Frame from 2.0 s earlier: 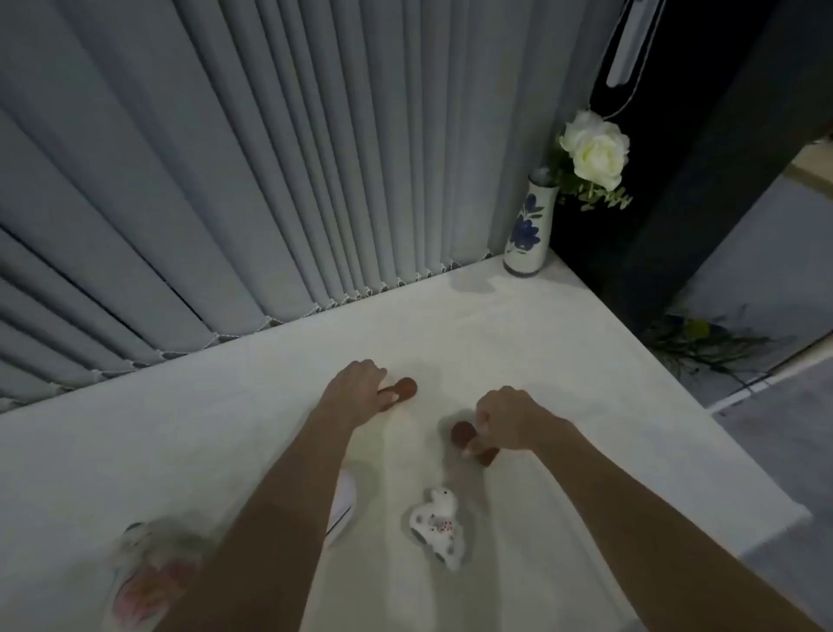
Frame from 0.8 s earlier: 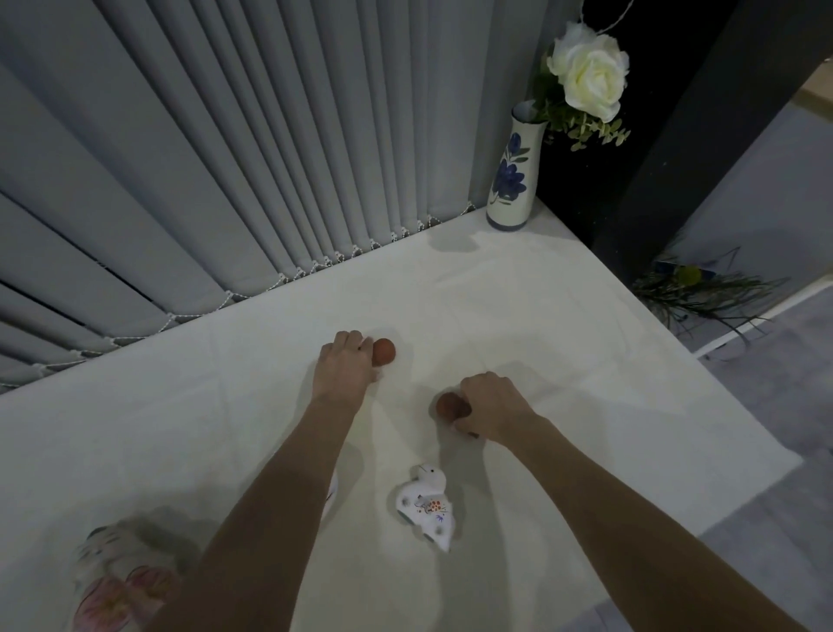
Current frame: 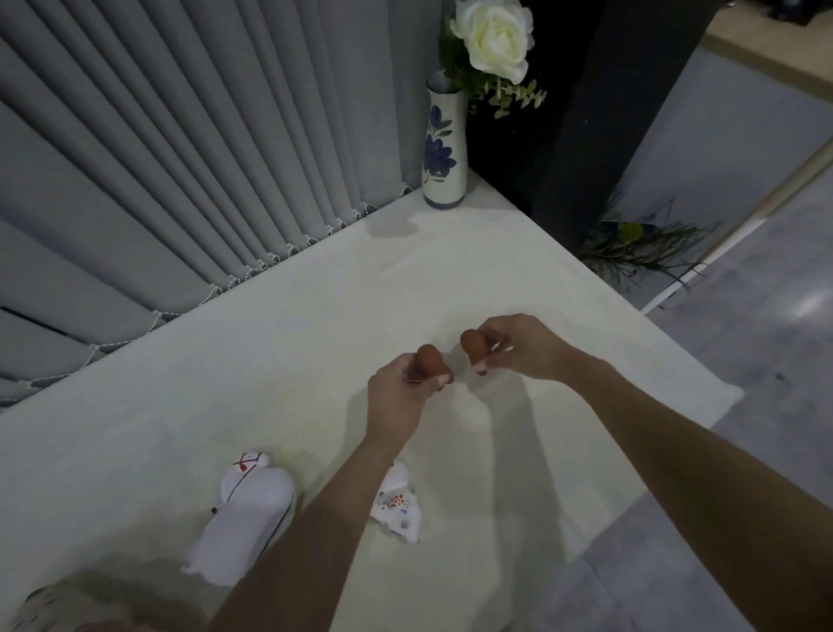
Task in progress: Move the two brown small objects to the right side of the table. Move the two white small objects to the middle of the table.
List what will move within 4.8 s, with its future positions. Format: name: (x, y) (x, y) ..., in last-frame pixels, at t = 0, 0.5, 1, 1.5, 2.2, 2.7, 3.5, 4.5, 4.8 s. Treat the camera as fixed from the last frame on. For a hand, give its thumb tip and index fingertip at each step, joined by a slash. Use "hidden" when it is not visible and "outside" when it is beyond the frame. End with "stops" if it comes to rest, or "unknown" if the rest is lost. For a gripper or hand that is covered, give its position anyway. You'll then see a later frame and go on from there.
small brown figurine: (432, 364) (457, 369) stops
small white speckled ceramic animal: (397, 503) (397, 503) (397, 503) (397, 503) (371, 521) (378, 459) (398, 414) (401, 407) (403, 404)
white ceramic horse with red and purple trim: (245, 519) (245, 519) (245, 519) (245, 519) (211, 594) (250, 616) (317, 488) outside outside
ceramic doll figurine with pink flowers: (72, 615) (72, 615) (72, 615) (72, 615) (72, 615) (72, 615) (72, 615) (72, 615) outside
left hand: (445, 381)/(440, 375) (459, 382)/(461, 371) (465, 394)/(449, 363) (360, 408)/(332, 373) (263, 513)/(241, 546) (312, 582)/(276, 514) (340, 477)/(327, 423) outside outside
right hand: (482, 370)/(477, 354) (492, 366)/(479, 348) (486, 377)/(476, 338) (421, 327)/(421, 291) (381, 542)/(375, 492) (390, 481)/(379, 446) (412, 408)/(401, 415) (119, 567)/(138, 516) outside

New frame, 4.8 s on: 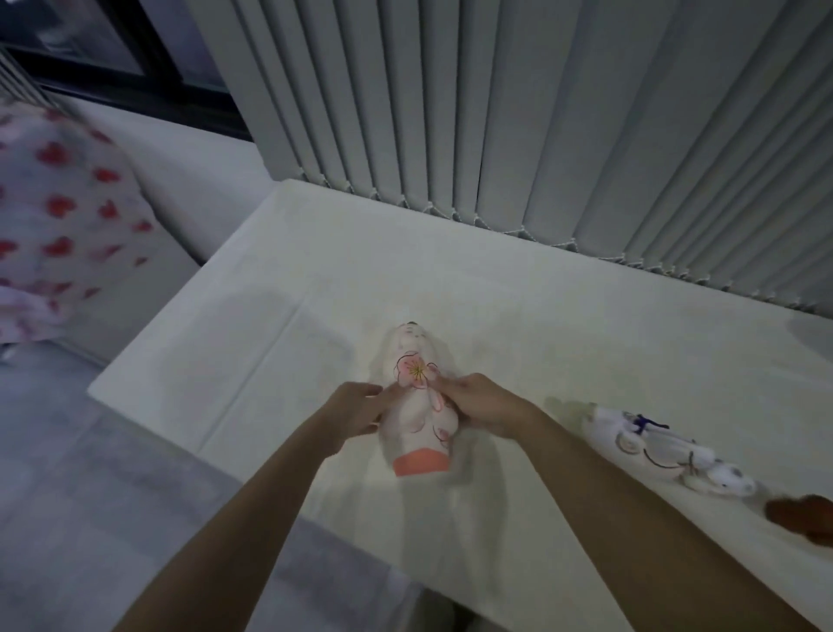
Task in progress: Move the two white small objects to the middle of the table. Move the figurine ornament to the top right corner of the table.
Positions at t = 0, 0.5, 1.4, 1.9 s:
ceramic doll figurine with pink flowers: (418, 400) (478, 355) (547, 376) (553, 362)
left hand: (410, 384)/(398, 409) (483, 387)/(472, 354) (538, 435)/(531, 354) (531, 422)/(539, 360)
right hand: (425, 377)/(426, 401) (474, 365)/(487, 369) (545, 419)/(570, 378) (565, 399)/(575, 361)

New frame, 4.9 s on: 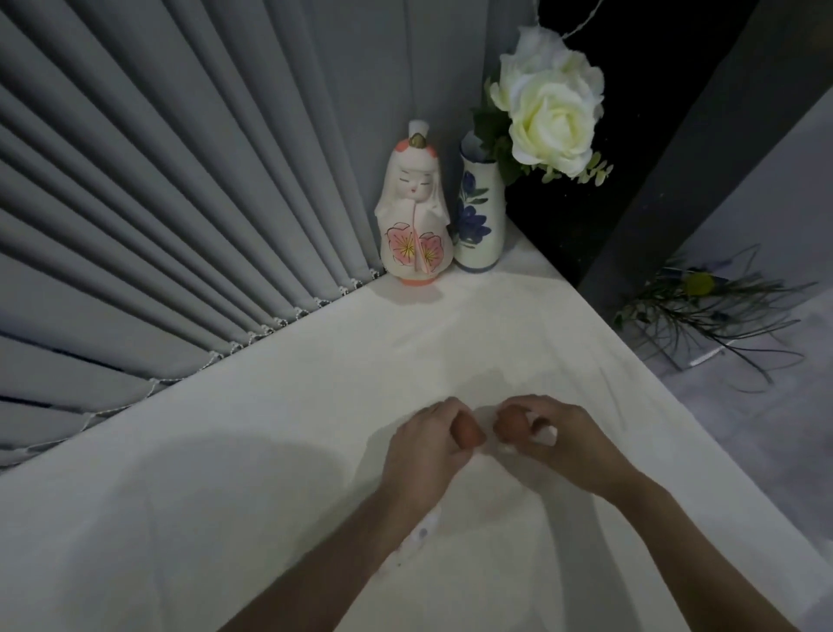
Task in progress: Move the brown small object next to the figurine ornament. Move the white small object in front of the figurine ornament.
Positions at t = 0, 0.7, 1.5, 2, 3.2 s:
small brown figurine: (466, 430) (504, 276) (498, 275) stops
small brown figurine: (512, 425) (528, 274) stops
small white speckled ceramic animal: (416, 536) (416, 536) (416, 536) (416, 536) (448, 320)
white ceramic horse with red and purple trim: (322, 583) (322, 583) (322, 583) (322, 583) (376, 325)
left hand: (475, 446)/(472, 429) (491, 284)/(501, 269) (466, 316)/(464, 282) (339, 504)/(337, 475) (365, 356)/(374, 303)
right hand: (506, 448)/(500, 417) (523, 289)/(521, 268) (521, 312)/(528, 258) (422, 505)/(409, 439) (439, 335)/(440, 311)

